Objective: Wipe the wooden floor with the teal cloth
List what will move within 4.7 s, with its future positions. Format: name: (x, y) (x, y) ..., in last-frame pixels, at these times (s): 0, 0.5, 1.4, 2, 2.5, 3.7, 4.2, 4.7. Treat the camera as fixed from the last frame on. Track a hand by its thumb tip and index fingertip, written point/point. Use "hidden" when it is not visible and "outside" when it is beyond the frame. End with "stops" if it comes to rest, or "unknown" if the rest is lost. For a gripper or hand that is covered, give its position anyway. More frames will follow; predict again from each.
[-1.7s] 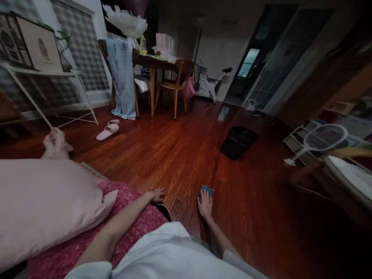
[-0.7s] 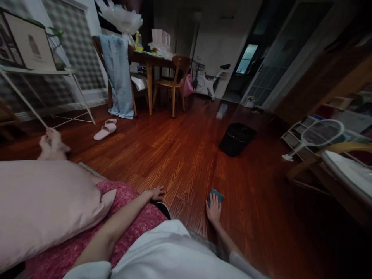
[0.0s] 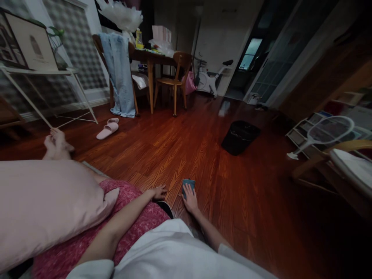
teal cloth: (188, 187) (215, 200) (221, 194) (195, 190) (218, 196) (193, 197) (213, 188) (212, 199)
right hand: (183, 194)/(183, 186) (205, 202)/(210, 196) (211, 197)/(216, 191) (188, 197)/(189, 188) (207, 198)/(212, 192) (184, 205)/(186, 196) (206, 192)/(208, 185) (202, 203)/(206, 195)

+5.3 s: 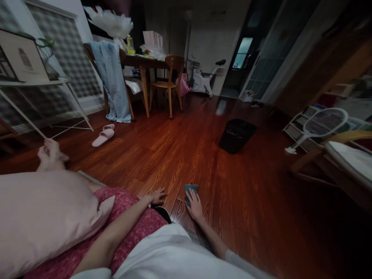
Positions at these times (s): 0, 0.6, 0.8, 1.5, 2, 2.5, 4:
teal cloth: (191, 192) (233, 198) (224, 187) (196, 186) (243, 210) (215, 200) (239, 200)
left hand: (163, 204)/(167, 194) (162, 204)/(166, 194) (162, 204)/(166, 195) (163, 204)/(167, 195) (163, 204)/(167, 194) (162, 204)/(166, 194) (181, 221)/(190, 199)
right hand: (187, 202)/(186, 192) (223, 196)/(229, 192) (214, 187)/(220, 183) (192, 194)/(190, 186) (233, 211)/(239, 206) (207, 206)/(209, 197) (230, 202)/(234, 196)

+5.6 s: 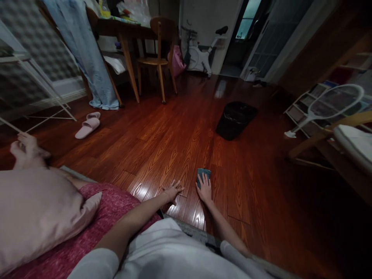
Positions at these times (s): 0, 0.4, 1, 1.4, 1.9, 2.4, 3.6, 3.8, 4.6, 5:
teal cloth: (203, 176) (236, 187) (210, 166) (193, 175) (194, 177) (190, 174) (160, 168) (164, 165) (166, 146) (182, 145)
right hand: (198, 183)/(199, 175) (228, 190)/(231, 183) (202, 171)/(206, 165) (195, 184)/(195, 175) (212, 185)/(213, 177) (212, 186)/(213, 178) stops

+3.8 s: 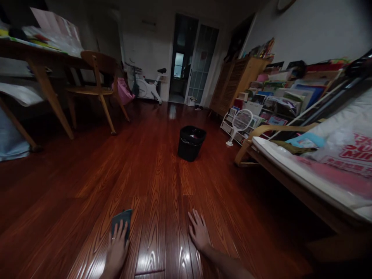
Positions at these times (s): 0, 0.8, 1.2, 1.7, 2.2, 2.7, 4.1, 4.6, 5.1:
teal cloth: (121, 225) (120, 192) (144, 183) (172, 208) (92, 231) (156, 237) (150, 237) (46, 268) (141, 235)
left hand: (124, 239)/(127, 223) (128, 199)/(124, 191) (152, 190)/(147, 183) (172, 222)/(176, 209) (102, 239)/(100, 225) (158, 261)/(160, 238) (145, 263)/(153, 240) (65, 267)/(57, 258) (139, 258)/(144, 236)

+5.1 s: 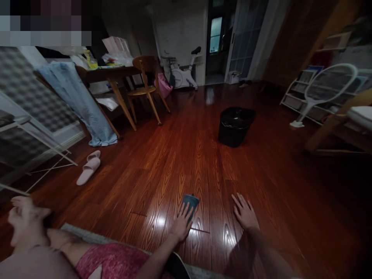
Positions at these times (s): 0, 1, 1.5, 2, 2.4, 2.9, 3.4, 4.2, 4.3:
teal cloth: (189, 205) (174, 199) (152, 200) (168, 201) (182, 204) (157, 201) (169, 198) (184, 209) (184, 207)
left hand: (189, 220)/(192, 206) (175, 213)/(176, 201) (158, 210)/(156, 200) (177, 218)/(174, 205) (182, 222)/(183, 207) (166, 218)/(162, 205) (175, 220)/(178, 201) (186, 232)/(190, 215) (185, 232)/(191, 214)
right hand: (236, 207)/(232, 194) (218, 211)/(219, 199) (210, 213)/(204, 200) stops

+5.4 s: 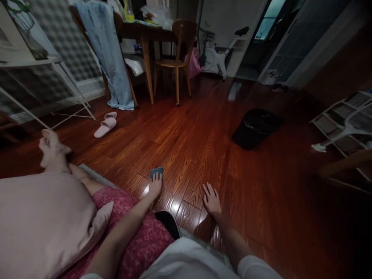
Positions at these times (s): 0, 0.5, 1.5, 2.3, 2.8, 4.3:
teal cloth: (156, 174) (183, 187) (145, 174) (144, 173) (185, 192) (154, 176)
left hand: (160, 184)/(165, 175) (176, 196)/(184, 192) (151, 184)/(156, 175) (150, 183)/(155, 174) (177, 206)/(187, 200) (156, 188)/(163, 178)

